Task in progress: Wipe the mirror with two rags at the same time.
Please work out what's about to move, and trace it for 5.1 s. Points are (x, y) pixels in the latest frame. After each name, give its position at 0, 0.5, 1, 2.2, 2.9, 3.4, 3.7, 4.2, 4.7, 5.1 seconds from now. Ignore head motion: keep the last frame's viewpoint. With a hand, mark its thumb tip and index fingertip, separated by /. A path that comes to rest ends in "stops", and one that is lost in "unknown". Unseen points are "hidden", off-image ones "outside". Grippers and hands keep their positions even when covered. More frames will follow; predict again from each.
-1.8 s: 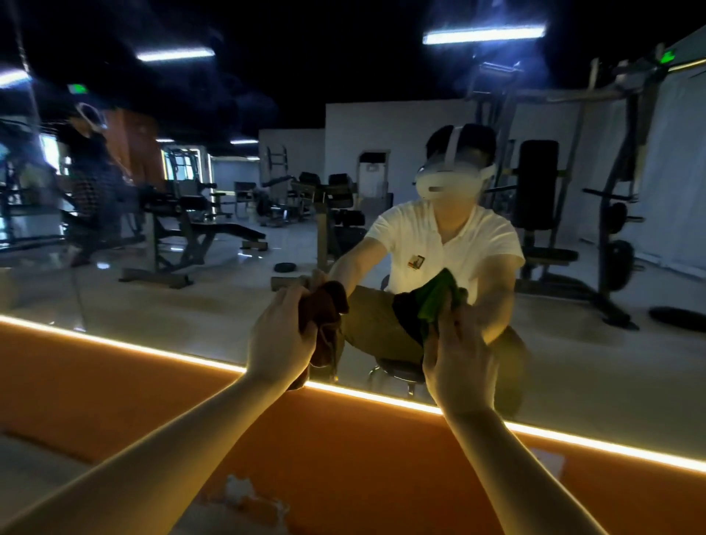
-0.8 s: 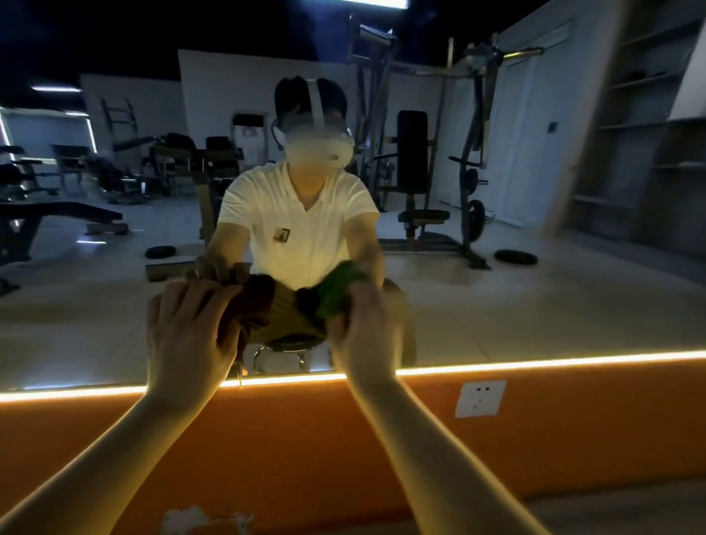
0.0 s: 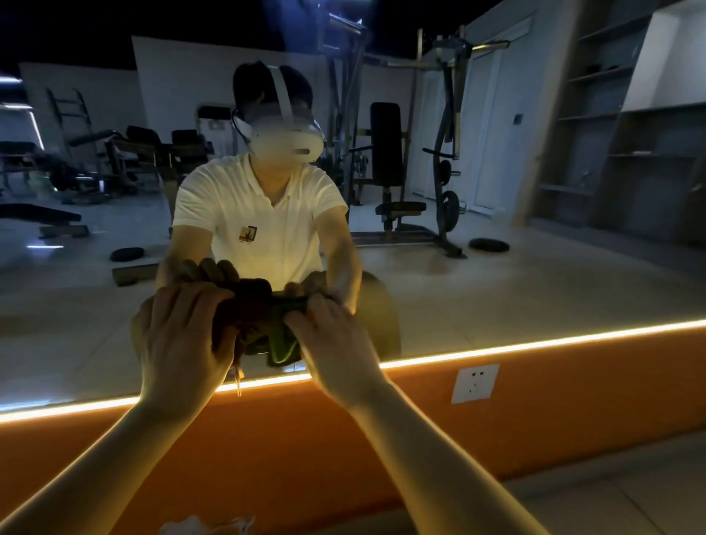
dark brown rag: (239, 312) (243, 314) (241, 312) (239, 316) (218, 319) (110, 318) (128, 318) (117, 323) (106, 308) outside
green and black rag: (286, 329) (280, 335) (382, 264) (467, 275) (454, 310) (225, 372) (398, 282) (174, 328) (319, 257) (138, 253)
left hand: (227, 320)/(217, 296) (229, 322)/(220, 300) (227, 319)/(218, 299) (223, 323)/(216, 302) (203, 332)/(202, 292) (93, 336)/(91, 300) (119, 345)/(120, 315) (121, 343)/(124, 312) (96, 325)/(98, 296) outside
right hand: (292, 326)/(293, 318) (297, 331)/(292, 325) (394, 281)/(400, 259) (474, 291)/(477, 276) (456, 326)/(467, 313) (233, 401)/(226, 383) (406, 295)/(411, 285) (173, 342)/(173, 320) (329, 278)/(341, 253) (141, 276)/(142, 247)

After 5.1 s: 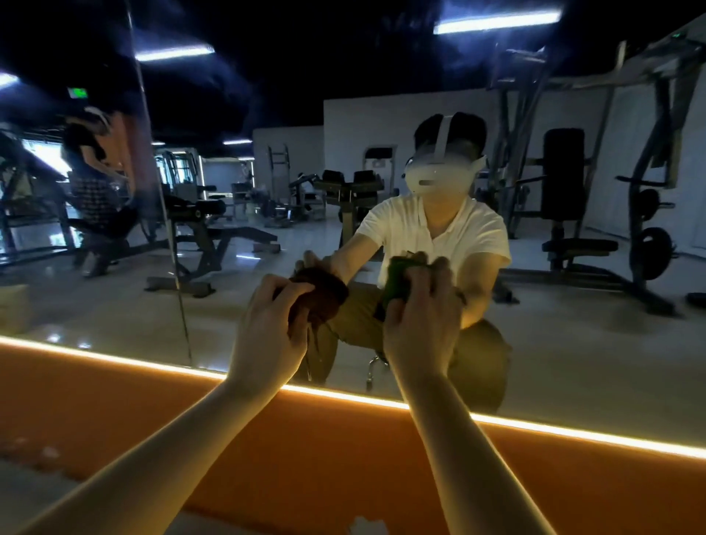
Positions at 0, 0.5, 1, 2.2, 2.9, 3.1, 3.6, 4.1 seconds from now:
dark brown rag: (314, 298) (303, 300) (299, 300) (303, 321) (303, 322) (300, 318) (273, 301) (263, 308)
green and black rag: (404, 282) (507, 274) (406, 286) (377, 358) (349, 338) (464, 269) (319, 313) (315, 352)
left hand: (304, 312)/(305, 289) (299, 312)/(300, 289) (294, 313)/(297, 292) (295, 330)/(296, 311) (294, 331)/(295, 309) (292, 330)/(293, 307) (263, 307)/(262, 288) (254, 312)/(255, 291)
right hand: (401, 301)/(409, 278) (512, 294)/(529, 278) (409, 303)/(415, 283) (375, 378)/(374, 366) (342, 359)/(335, 347) (475, 293)/(485, 266) (320, 339)/(315, 322) (310, 378)/(304, 368)

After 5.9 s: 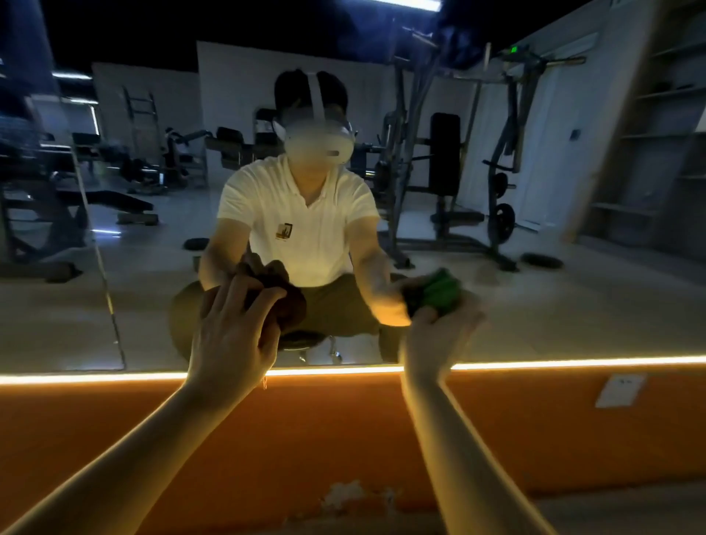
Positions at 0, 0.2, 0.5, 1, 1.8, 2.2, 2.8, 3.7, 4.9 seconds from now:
dark brown rag: (278, 304) (281, 313) (292, 316) (150, 298) (49, 292) (45, 281) (53, 288) outside outside
green and black rag: (435, 295) (306, 354) (318, 336) (336, 308) (196, 358) (242, 261) (130, 212) (88, 274) outside
left hand: (270, 323)/(271, 294) (271, 327)/(270, 300) (280, 335)/(283, 304) (142, 310)/(136, 280) (35, 300)/(24, 264) (39, 289)/(22, 259) (39, 295)/(41, 268) outside outside
right hand: (433, 318)/(453, 292) (311, 366)/(308, 343) unknown

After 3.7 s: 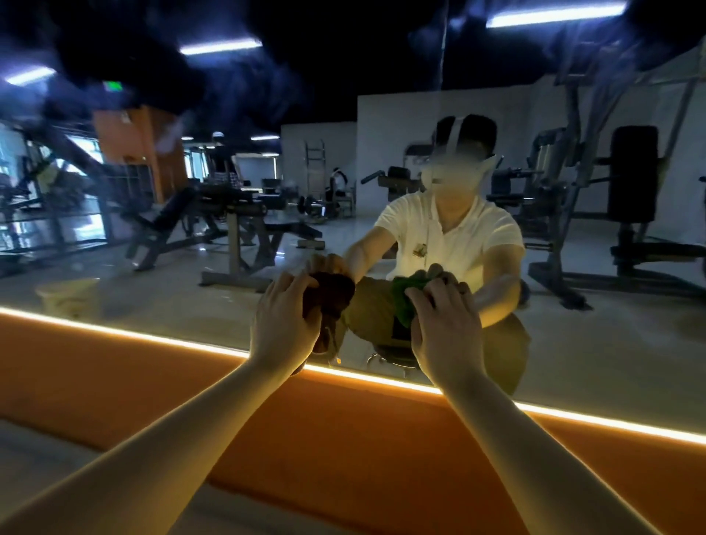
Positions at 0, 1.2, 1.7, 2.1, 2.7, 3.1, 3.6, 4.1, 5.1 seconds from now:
dark brown rag: (325, 303) (261, 300) (232, 291) (227, 294) (216, 292) (190, 302) (209, 310) (149, 307) (133, 285)
green and black rag: (411, 298) (360, 243) (310, 301) (268, 283) (364, 282) (218, 310) (349, 320) (196, 331) (148, 279)
left hand: (314, 303)/(315, 284) (252, 301)/(252, 280) (225, 299)/(223, 280) (217, 297)/(218, 279) (209, 299)/(210, 282) (187, 302)/(190, 288) (198, 326)/(203, 301) (141, 308)/(140, 281) (134, 291)/(127, 271)
right hand: (419, 311)/(417, 290) (372, 252)/(374, 228) (310, 311)/(306, 298) (266, 299)/(267, 275) (365, 300)/(384, 279) (221, 323)/(221, 306) (343, 340)/(366, 320) (199, 352)/(191, 328) (150, 290)/(153, 274)

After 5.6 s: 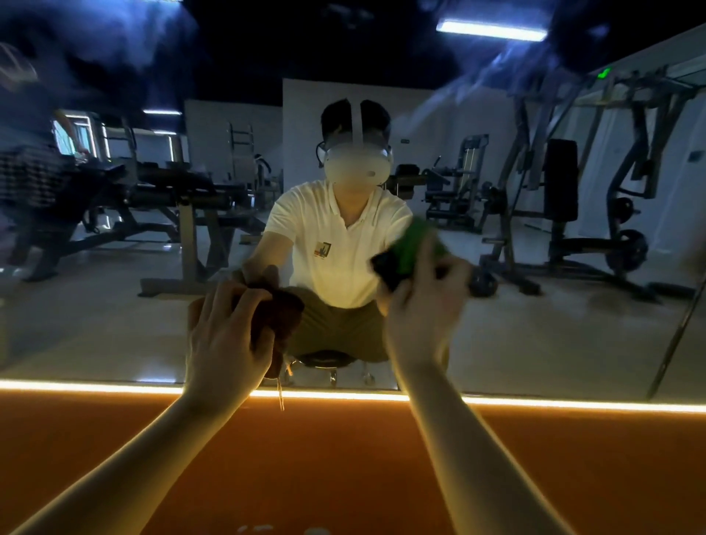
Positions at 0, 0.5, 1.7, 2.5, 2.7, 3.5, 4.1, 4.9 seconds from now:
dark brown rag: (276, 320) (256, 322) (197, 330) (171, 315) (154, 318) (165, 328) (130, 314) (35, 315)
green and black rag: (410, 254) (474, 296) (343, 312) (323, 276) (189, 292) (205, 342) (305, 285) (164, 260)
left hand: (265, 326)/(259, 300) (245, 332)/(242, 309) (184, 343)/(181, 315) (159, 321)/(156, 294) (150, 325)/(147, 298) (148, 326)/(151, 309) (114, 316)/(117, 288) (16, 322)/(15, 292)
right hand: (406, 275)/(429, 235) (484, 306)/(497, 274) (352, 325)/(358, 314) (333, 298)/(337, 274) (195, 313)/(198, 288) (204, 349)/(212, 336) (312, 299)/(326, 274) (171, 276)/(182, 256)

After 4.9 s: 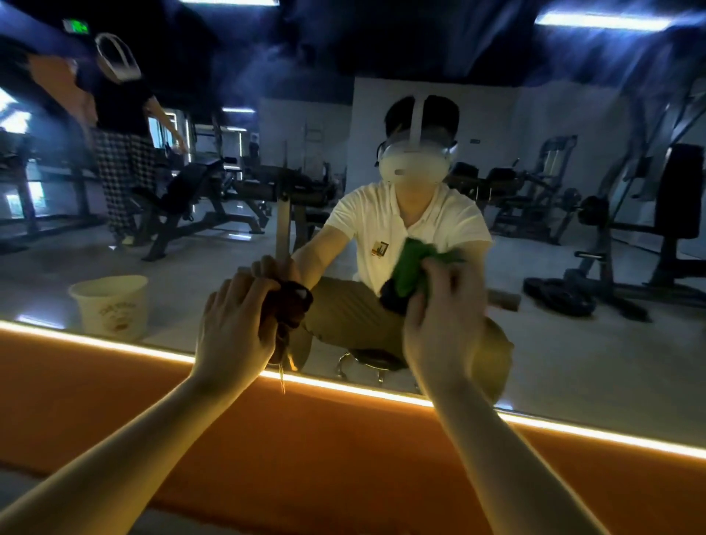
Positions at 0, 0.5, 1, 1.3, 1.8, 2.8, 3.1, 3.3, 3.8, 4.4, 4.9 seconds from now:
dark brown rag: (285, 311) (250, 309) (226, 303) (214, 304) (220, 304) (222, 302) (220, 302) (221, 302) (201, 298) (191, 298) (184, 295)
green and black rag: (414, 270) (363, 244) (299, 276) (278, 335) (300, 329) (312, 311) (275, 322) (314, 307) (261, 318) (362, 285) (355, 282)
left hand: (271, 316)/(272, 288) (234, 312)/(236, 285) (208, 304)/(210, 283) (197, 305)/(198, 285) (202, 307)/(203, 281) (212, 308)/(209, 281) (208, 307)/(208, 284) (210, 307)/(210, 284) (189, 305)/(190, 283) (181, 307)/(182, 288) (175, 301)/(173, 280)
right hand: (423, 287)/(429, 268) (372, 261)/(380, 237) (305, 296)/(303, 267) (288, 355)/(280, 334) (308, 347)/(303, 325) (318, 328)/(318, 305) (283, 348)/(277, 317) (315, 324)/(319, 311) (273, 338)/(265, 313) (378, 297)/(379, 279) (340, 293)/(368, 283)

